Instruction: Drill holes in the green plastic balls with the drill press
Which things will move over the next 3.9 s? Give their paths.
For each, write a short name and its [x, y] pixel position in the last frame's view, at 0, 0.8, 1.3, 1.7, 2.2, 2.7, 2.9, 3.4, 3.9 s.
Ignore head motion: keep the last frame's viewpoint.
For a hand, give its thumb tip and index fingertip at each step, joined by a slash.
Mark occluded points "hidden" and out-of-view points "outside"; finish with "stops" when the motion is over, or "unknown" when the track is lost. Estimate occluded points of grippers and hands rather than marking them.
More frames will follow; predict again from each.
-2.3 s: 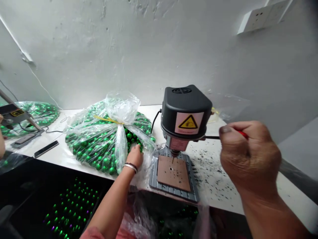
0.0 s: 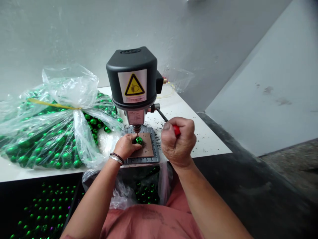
drill press lever with red knob: [175, 129] [178, 121] [178, 97] [181, 99] [181, 100] [181, 93] [179, 76] [181, 84] [176, 124]
shiny green plastic ball: [139, 141] [139, 142] [142, 198] hidden hidden hidden hidden hidden hidden
shiny green plastic ball: hidden hidden [123, 152] [129, 145] [129, 143] [134, 141] [136, 140] [139, 141] [139, 141]
left hand: [140, 146]/[140, 138] [140, 146]/[141, 139] [126, 137]/[130, 143] [135, 146]/[132, 138] [128, 142]/[129, 136] [136, 144]/[134, 137] [137, 144]/[136, 137] [141, 144]/[139, 135] [141, 145]/[141, 136]
right hand: [165, 126]/[167, 126] [169, 116]/[167, 117] [169, 87]/[170, 97] [170, 92]/[170, 100] [172, 93]/[170, 100] [171, 84]/[172, 95] [165, 68]/[173, 82] [168, 76]/[174, 88] [168, 121]/[170, 124]

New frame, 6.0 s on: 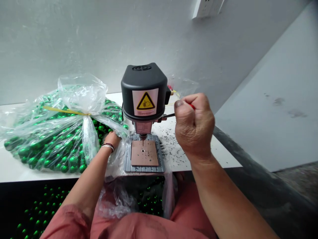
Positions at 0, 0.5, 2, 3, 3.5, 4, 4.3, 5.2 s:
drill press lever with red knob: [188, 109] [188, 112] [192, 116] [190, 118] [184, 136] [178, 147] [189, 120] [189, 105]
shiny green plastic ball: hidden [124, 145] [140, 148] [143, 149] [143, 148] [143, 149] [143, 149] hidden
shiny green plastic ball: hidden [120, 158] hidden hidden hidden hidden hidden [131, 151]
left hand: [120, 138]/[120, 134] [124, 145]/[127, 142] [141, 151]/[140, 143] [145, 152]/[144, 144] [144, 153]/[144, 144] [144, 153]/[144, 145] [144, 153]/[145, 145] [135, 152]/[133, 146]
right hand: [179, 101]/[179, 109] [181, 105]/[179, 111] [185, 110]/[181, 114] [181, 112]/[180, 116] [175, 132]/[178, 135] [170, 143]/[173, 143] [179, 116]/[178, 120] [179, 95]/[180, 107]

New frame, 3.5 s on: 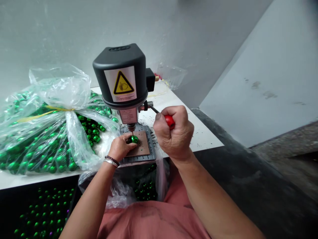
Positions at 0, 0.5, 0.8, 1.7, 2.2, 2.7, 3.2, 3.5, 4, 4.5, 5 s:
drill press lever with red knob: [168, 120] [164, 133] [171, 103] [169, 85] [170, 88] [171, 90] [170, 111] [167, 124] [164, 132] [169, 88] [169, 93]
shiny green plastic ball: hidden hidden hidden [121, 143] [128, 140] [133, 139] [134, 139] [134, 140] [134, 139] [134, 151] hidden
left hand: [136, 144]/[135, 136] [135, 144]/[135, 136] [135, 144]/[135, 136] [124, 144]/[122, 138] [132, 142]/[131, 137] [135, 142]/[133, 136] [137, 143]/[136, 136] [136, 143]/[136, 137] [136, 144]/[135, 136] [137, 155]/[135, 148] [105, 130]/[102, 127]
right hand: [159, 117]/[162, 120] [157, 130]/[158, 129] [161, 99]/[161, 104] [158, 75]/[161, 89] [158, 79]/[161, 90] [160, 83]/[160, 91] [160, 109]/[162, 112] [158, 121]/[160, 121] [157, 131]/[158, 130] [159, 77]/[160, 90] [158, 86]/[160, 95]

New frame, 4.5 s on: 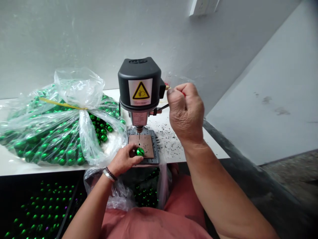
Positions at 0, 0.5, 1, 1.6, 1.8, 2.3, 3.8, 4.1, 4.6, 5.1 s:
drill press lever with red knob: [181, 97] [180, 101] [181, 103] [180, 106] [180, 108] [181, 109] [181, 110] [178, 123] [175, 130] [173, 134]
shiny green plastic ball: hidden hidden hidden [130, 143] [131, 143] [133, 146] [139, 141] stops
left hand: [142, 156]/[141, 150] [113, 130]/[110, 127] [116, 132]/[114, 129] [127, 141]/[130, 137] [127, 143]/[130, 140] [131, 145]/[131, 145] [143, 146]/[140, 138] stops
right hand: [172, 87]/[172, 97] [171, 94]/[172, 102] [171, 98]/[172, 103] [172, 102]/[172, 105] [171, 104]/[171, 106] [171, 105]/[171, 107] [172, 105]/[173, 109] [170, 118]/[172, 122] [167, 127]/[169, 127] [166, 133]/[166, 132]

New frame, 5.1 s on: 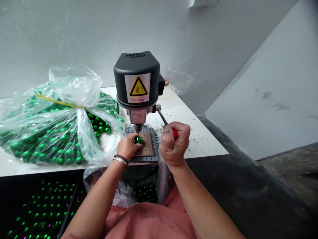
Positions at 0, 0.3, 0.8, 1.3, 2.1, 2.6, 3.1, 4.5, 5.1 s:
drill press lever with red knob: [173, 132] [179, 119] [181, 95] [182, 97] [184, 92] [183, 103] [177, 124] [180, 101] [180, 103]
shiny green plastic ball: [139, 140] [139, 141] [144, 166] hidden hidden hidden hidden hidden hidden
shiny green plastic ball: hidden hidden hidden [128, 146] [136, 141] [139, 140] [140, 140] [137, 152] hidden
left hand: [141, 145]/[139, 136] [141, 145]/[139, 137] [144, 164]/[140, 151] [125, 143]/[127, 141] [139, 144]/[138, 137] [143, 144]/[141, 135] [142, 145]/[142, 136] [140, 158]/[136, 148] [121, 143]/[122, 137]
right hand: [165, 132]/[166, 131] [170, 114]/[169, 116] [172, 85]/[174, 96] [172, 87]/[174, 100] [172, 82]/[176, 94] [173, 95]/[175, 103] [169, 121]/[170, 123] [174, 91]/[171, 101] [173, 95]/[170, 102]

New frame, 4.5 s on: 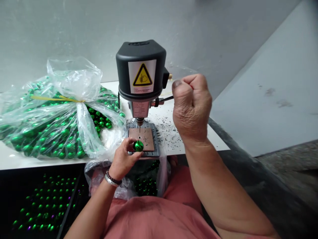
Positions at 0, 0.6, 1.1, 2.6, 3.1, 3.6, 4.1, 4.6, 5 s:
drill press lever with red knob: [186, 91] [186, 94] [187, 93] [188, 96] [188, 97] [190, 84] [187, 64] [188, 64] [190, 80]
left hand: [141, 152]/[138, 142] [122, 138]/[123, 132] [115, 129]/[111, 127] [139, 139]/[139, 134] [140, 137]/[140, 130] [139, 135]/[139, 131] [142, 136]/[139, 130] [142, 138]/[140, 130] [141, 140]/[141, 130]
right hand: [180, 80]/[176, 91] [178, 85]/[175, 94] [179, 86]/[177, 95] [180, 89]/[175, 96] [182, 89]/[175, 96] [182, 72]/[183, 87] [179, 51]/[184, 67] [178, 50]/[185, 67] [179, 69]/[184, 83]

